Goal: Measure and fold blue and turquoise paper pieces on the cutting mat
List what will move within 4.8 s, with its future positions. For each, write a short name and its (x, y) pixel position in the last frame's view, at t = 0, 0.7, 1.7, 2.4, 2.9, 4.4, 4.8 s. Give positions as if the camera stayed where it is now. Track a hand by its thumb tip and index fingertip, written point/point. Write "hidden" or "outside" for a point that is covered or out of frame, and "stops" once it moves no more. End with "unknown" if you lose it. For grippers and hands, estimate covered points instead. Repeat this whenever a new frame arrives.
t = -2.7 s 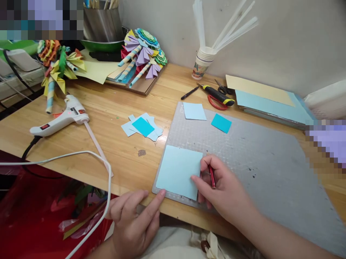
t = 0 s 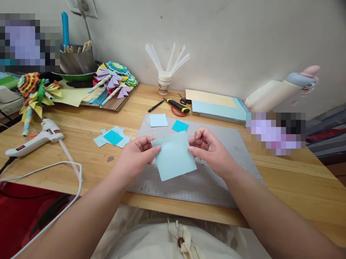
large light blue paper square: (174, 155) (193, 143) (187, 144) (184, 155) (181, 147) (187, 152) (188, 153)
red and black pencil: (203, 139) (221, 148) (215, 147) (203, 156) (221, 146) (208, 155) (210, 157)
left hand: (164, 145)/(159, 146) (181, 137)/(177, 135) (168, 146)/(176, 147) (177, 153)/(176, 154) (184, 148)/(179, 148) (185, 145)/(179, 139) (183, 147)/(182, 137)
right hand: (188, 147)/(197, 140) (206, 146)/(210, 144) (199, 151)/(205, 148) (194, 157)/(195, 155) (209, 140)/(209, 140) (192, 156)/(191, 148) (194, 154)/(192, 153)

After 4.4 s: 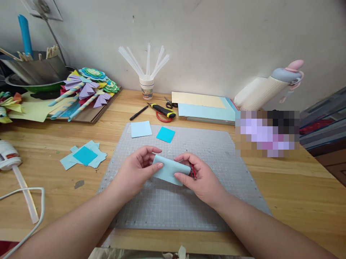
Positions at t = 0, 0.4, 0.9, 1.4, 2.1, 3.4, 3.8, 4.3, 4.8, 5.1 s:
large light blue paper square: (170, 170) (170, 171) (172, 176) (175, 170) (169, 164) (172, 155) (169, 169) (128, 190) (120, 196) (121, 199)
red and black pencil: (194, 171) (196, 174) (192, 174) (195, 169) (195, 165) (200, 155) (190, 165) (155, 181) (145, 184) (145, 186)
left hand: (165, 163)/(160, 154) (164, 166)/(164, 152) (167, 166)/(163, 150) (167, 166)/(162, 165) (152, 166)/(163, 158) (160, 150)/(157, 155) (159, 155)/(153, 161) (100, 239)/(112, 223) (96, 244)/(97, 222) (94, 245)/(98, 224)
right hand: (175, 175)/(175, 164) (177, 172)/(176, 169) (174, 174)/(173, 170) (183, 162)/(175, 161) (184, 174)/(181, 180) (188, 157)/(198, 156) (177, 165)/(189, 166) (140, 188)/(151, 187) (134, 195)/(140, 198) (134, 197)/(140, 204)

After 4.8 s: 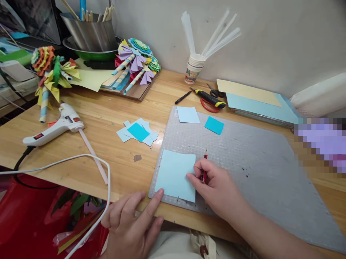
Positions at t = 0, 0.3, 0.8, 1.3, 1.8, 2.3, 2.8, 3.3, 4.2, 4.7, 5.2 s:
large light blue paper square: (176, 175) (176, 177) (176, 178) (176, 177) (175, 176) (186, 175) (248, 148) (233, 155) (228, 156) stops
red and black pencil: (205, 168) (205, 170) (204, 171) (204, 169) (202, 170) (217, 169) (326, 146) (271, 143) (240, 168) (240, 170) (236, 171)
left hand: (153, 211)/(160, 194) (154, 212)/(158, 196) (155, 211)/(159, 196) (154, 210)/(160, 196) (156, 210)/(159, 193) (154, 207)/(158, 188) (227, 147)/(222, 148) (224, 151)/(213, 155) (217, 151)/(212, 150) (215, 152)/(211, 150) (215, 151)/(212, 150)
right hand: (191, 176)/(200, 181) (190, 179)/(201, 186) (191, 180)/(200, 186) (191, 179)/(198, 184) (193, 181)/(199, 185) (201, 174)/(215, 179) (273, 157)/(306, 158) (253, 157)/(256, 157) (240, 183)/(237, 185) (240, 183)/(231, 184) (238, 183)/(225, 183)

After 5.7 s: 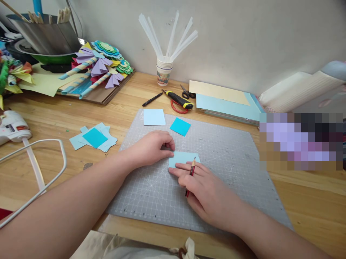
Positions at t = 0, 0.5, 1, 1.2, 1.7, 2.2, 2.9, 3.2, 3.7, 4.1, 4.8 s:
large light blue paper square: (184, 160) (184, 160) (184, 160) (185, 161) (185, 161) (184, 162) (180, 153) (179, 153) (180, 158) (181, 155) (187, 153)
red and black pencil: (191, 176) (191, 176) (190, 176) (187, 180) (193, 186) (218, 187) (196, 147) (200, 145) (203, 150) (213, 149) (214, 149)
left hand: (172, 154)/(172, 152) (172, 148)/(173, 149) (173, 155)/(173, 150) (173, 157)/(173, 151) (173, 157)/(173, 150) (174, 156)/(174, 150) (177, 145)/(176, 148) (182, 149)/(175, 149) (183, 154)/(180, 152) (183, 154)/(181, 155) (179, 143)/(173, 145)
right hand: (192, 189)/(180, 191) (192, 189)/(181, 191) (191, 189)/(179, 191) (188, 190)/(175, 188) (189, 201)/(177, 184) (216, 198)/(202, 180) (195, 162)/(193, 163) (188, 149)/(190, 148) (189, 154)/(189, 158) (192, 157)/(190, 162) (196, 149)/(199, 155)

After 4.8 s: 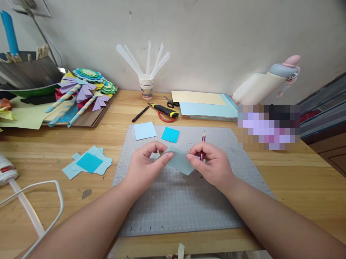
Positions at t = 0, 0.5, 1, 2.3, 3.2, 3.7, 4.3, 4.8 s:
large light blue paper square: (180, 160) (189, 178) (181, 164) (178, 168) (174, 162) (173, 162) (177, 156) (176, 157)
red and black pencil: (202, 153) (190, 157) (196, 152) (197, 157) (198, 156) (198, 155) (197, 156) (195, 157)
left hand: (172, 153)/(167, 156) (179, 164)/(175, 162) (177, 155)/(168, 160) (176, 155)/(171, 160) (177, 154)/(170, 160) (176, 152)/(170, 159) (173, 152)/(167, 160) (173, 151)/(168, 159)
right hand: (187, 155)/(191, 160) (186, 164)/(190, 158) (184, 156)/(192, 153) (181, 158)/(185, 162) (183, 154)/(188, 160) (182, 153)/(186, 158) (187, 148)/(190, 153) (187, 148)/(190, 153)

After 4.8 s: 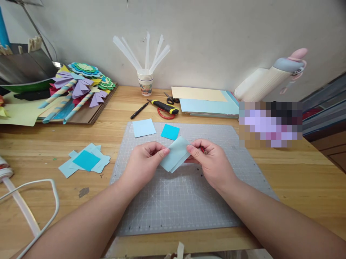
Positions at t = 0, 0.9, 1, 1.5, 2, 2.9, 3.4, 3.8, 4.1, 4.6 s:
large light blue paper square: (176, 155) (171, 165) (170, 166) (176, 169) (187, 174) (181, 169) stops
red and black pencil: (196, 155) (197, 159) (197, 159) (199, 154) (189, 151) (188, 181) (189, 185) (189, 189) stops
left hand: (172, 148)/(167, 157) (177, 153)/(170, 158) (177, 152)/(169, 158) (176, 152)/(168, 159) (180, 169)/(172, 172) (167, 165)/(166, 168) (167, 164)/(164, 164) stops
right hand: (187, 145)/(190, 151) (179, 159)/(183, 164) (178, 159)/(183, 164) (183, 154)/(186, 158) (178, 164)/(175, 159) (189, 192)/(177, 199) (190, 195)/(171, 190) (187, 198)/(173, 190) (187, 200)/(174, 192) (189, 198)/(172, 189)

